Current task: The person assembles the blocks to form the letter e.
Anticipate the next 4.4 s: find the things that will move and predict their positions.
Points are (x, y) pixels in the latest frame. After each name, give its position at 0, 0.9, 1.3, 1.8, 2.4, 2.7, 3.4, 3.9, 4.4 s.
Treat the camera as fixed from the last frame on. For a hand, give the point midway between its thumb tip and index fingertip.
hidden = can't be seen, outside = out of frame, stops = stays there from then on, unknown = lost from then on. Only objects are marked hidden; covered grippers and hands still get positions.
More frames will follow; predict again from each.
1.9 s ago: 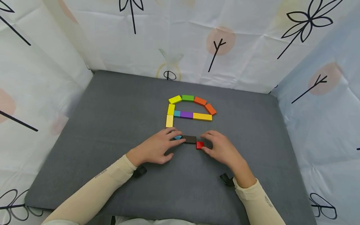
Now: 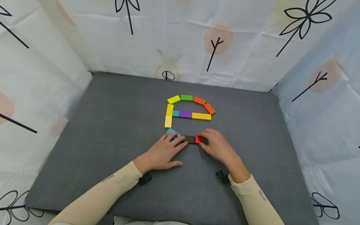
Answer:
small purple cube: (218, 146) (218, 146) (218, 146) (218, 146) (217, 148) (217, 147) (211, 141) (208, 141) (205, 141)
right hand: (198, 142) (197, 142) (207, 135) (217, 141) (215, 149) (215, 149) (209, 144) (205, 142) (202, 142)

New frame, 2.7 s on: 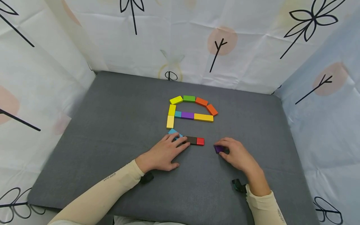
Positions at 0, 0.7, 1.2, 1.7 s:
small purple cube: (219, 149) (214, 143) (210, 142) (207, 142)
right hand: (217, 150) (211, 145) (207, 143) (204, 143)

